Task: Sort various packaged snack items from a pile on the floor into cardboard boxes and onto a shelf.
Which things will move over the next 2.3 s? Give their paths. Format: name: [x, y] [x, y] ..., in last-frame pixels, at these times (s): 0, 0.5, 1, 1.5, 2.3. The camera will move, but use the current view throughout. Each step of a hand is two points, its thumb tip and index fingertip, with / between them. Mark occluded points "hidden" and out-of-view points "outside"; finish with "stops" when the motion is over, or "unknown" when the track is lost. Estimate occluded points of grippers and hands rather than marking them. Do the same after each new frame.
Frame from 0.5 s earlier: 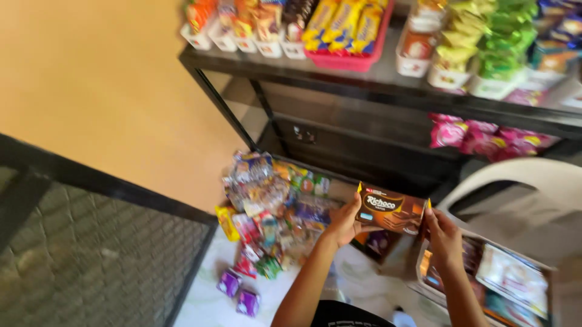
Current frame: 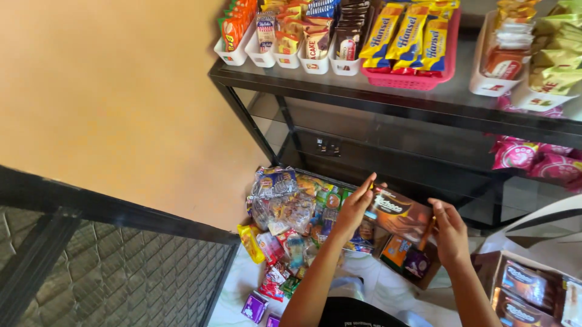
brown Richoco wafer pack: [400, 214] [384, 212] [411, 200] [420, 156] [433, 149]
left hand: [371, 190]/[373, 174] [361, 182]/[370, 185] [388, 178]/[373, 172] [415, 172]/[414, 161] [465, 235]/[463, 229]
right hand: [436, 207]/[428, 208] [424, 212]/[421, 210] [433, 214]/[428, 209] [425, 171]/[423, 171] [483, 234]/[476, 228]

